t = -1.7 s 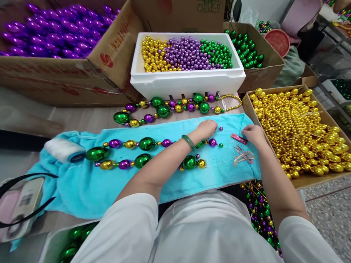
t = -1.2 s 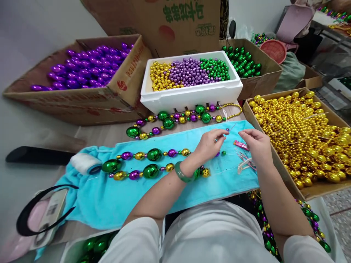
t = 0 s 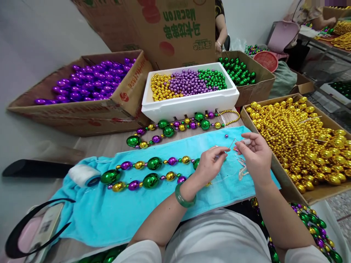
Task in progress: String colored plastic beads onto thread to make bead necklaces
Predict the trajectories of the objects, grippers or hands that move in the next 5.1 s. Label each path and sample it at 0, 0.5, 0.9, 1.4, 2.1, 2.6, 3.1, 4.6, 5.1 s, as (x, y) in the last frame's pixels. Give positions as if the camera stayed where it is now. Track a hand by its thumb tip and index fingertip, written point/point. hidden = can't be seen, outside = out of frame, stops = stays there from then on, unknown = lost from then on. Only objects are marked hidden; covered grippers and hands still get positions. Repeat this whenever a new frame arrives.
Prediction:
long beading needle: (232, 144) (231, 149) (231, 147) (241, 140) (240, 130) (254, 125) (252, 109) (232, 144) (240, 151)
small green bead: hidden hidden hidden hidden hidden hidden hidden (207, 124) (237, 149)
left hand: (227, 154)/(231, 152) (225, 155)/(231, 151) (223, 154)/(228, 150) (216, 151)/(222, 148) (226, 121)/(223, 122) (226, 135)/(233, 129) (208, 81)/(209, 83) (207, 127)/(207, 120) (241, 136)/(242, 139)
right hand: (236, 142)/(242, 137) (236, 143)/(239, 137) (234, 148)/(236, 136) (248, 136)/(247, 136) (243, 141)/(242, 142) (260, 142)/(259, 141) (258, 134)/(257, 134) (252, 159)/(251, 157) (243, 152)/(239, 148)

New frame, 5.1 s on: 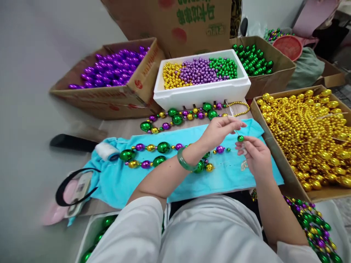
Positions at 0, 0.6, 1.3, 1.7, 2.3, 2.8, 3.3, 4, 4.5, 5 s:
long beading needle: (239, 136) (255, 89) (254, 104) (254, 108) hidden hidden (227, 130) stops
small green bead: (240, 139) (227, 166) hidden hidden hidden hidden hidden hidden (221, 162) (220, 161)
left hand: (244, 124)/(245, 128) (253, 136)/(257, 133) (224, 171)/(228, 171) (230, 184)/(230, 186) (238, 172)/(238, 174) (243, 170)/(243, 171) (248, 174)/(248, 172) (239, 166)/(243, 162) (236, 158)/(236, 159) (234, 155)/(233, 157)
right hand: (246, 141)/(242, 138) (247, 136)/(246, 137) (302, 107)/(300, 105) (264, 114)/(263, 113) (233, 151)/(233, 152) (234, 154)/(231, 153) (235, 162)/(236, 163) (236, 162)/(239, 160) (239, 152)/(244, 152) (232, 155)/(232, 150)

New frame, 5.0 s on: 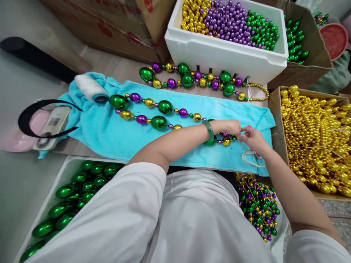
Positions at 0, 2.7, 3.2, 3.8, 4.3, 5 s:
large green, purple and gold bead necklace: (163, 115) (181, 121) (185, 121) (169, 115) (164, 113) (164, 113)
small green bead: (234, 138) (221, 134) stops
left hand: (238, 138)/(237, 139) (125, 114)/(125, 107) (121, 114)/(125, 108) (118, 104)/(115, 99) (228, 126)/(231, 125) (214, 143)/(216, 142)
right hand: (236, 137)/(237, 133) (242, 132)/(245, 133) unknown

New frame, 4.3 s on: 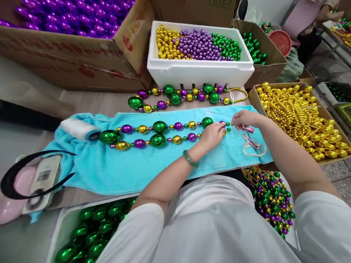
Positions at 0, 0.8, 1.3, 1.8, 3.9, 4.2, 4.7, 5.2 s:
large green, purple and gold bead necklace: (161, 134) (171, 132) (173, 131) (165, 133) (173, 132) stops
strand of small gold beads: hidden hidden hidden hidden (273, 117) (254, 137) (255, 138) (257, 139)
left hand: (224, 129)/(226, 127) (215, 148)/(217, 146) (203, 156)/(209, 156) (209, 158)/(212, 157) (223, 74)/(224, 80) (220, 122)/(220, 125) (237, 132)/(237, 132) (244, 129)/(244, 132)
right hand: (230, 126)/(234, 126) (249, 79)/(250, 82) (261, 62)/(262, 64) (254, 105)/(256, 101) unknown

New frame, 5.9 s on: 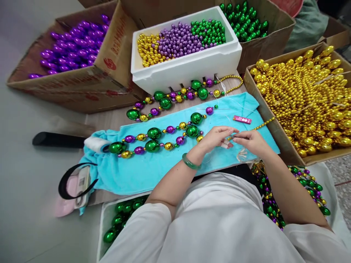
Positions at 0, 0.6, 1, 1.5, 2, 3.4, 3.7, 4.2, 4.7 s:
strand of small gold beads: (253, 130) (250, 132) (251, 131) (239, 135) (243, 134) (249, 128) (236, 136) (230, 137) (234, 133)
left hand: (236, 129)/(239, 132) (217, 115)/(225, 115) (216, 113)/(223, 113) (256, 158)/(260, 163) (253, 179)/(254, 181) (226, 121)/(226, 122) (227, 127)/(227, 128) (231, 132)/(231, 136) (228, 124)/(229, 126)
right hand: (233, 140)/(231, 141) (226, 137)/(224, 132) (224, 135)/(222, 129) (245, 121)/(248, 121) (246, 110)/(250, 110) (226, 129)/(228, 131) (227, 129)/(228, 126) (231, 128)/(233, 130) (238, 123)/(238, 125)

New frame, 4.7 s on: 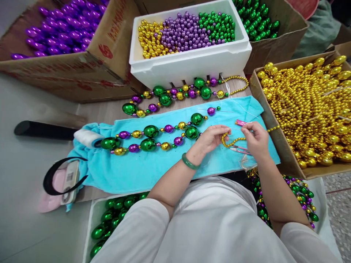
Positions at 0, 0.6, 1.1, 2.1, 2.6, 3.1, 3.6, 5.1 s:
left hand: (231, 131)/(232, 132) (237, 136)/(234, 138) (236, 133)/(233, 137) (235, 137)/(233, 139) (236, 135)/(237, 139) (238, 133)/(238, 134) (234, 127)/(234, 128) (233, 129)/(232, 132)
right hand: (242, 130)/(241, 132) (236, 132)/(236, 133) (236, 131)/(236, 132) (246, 127)/(245, 128) (248, 127)/(247, 128) (244, 127)/(242, 130) (237, 132)/(236, 136) (234, 129)/(234, 130)

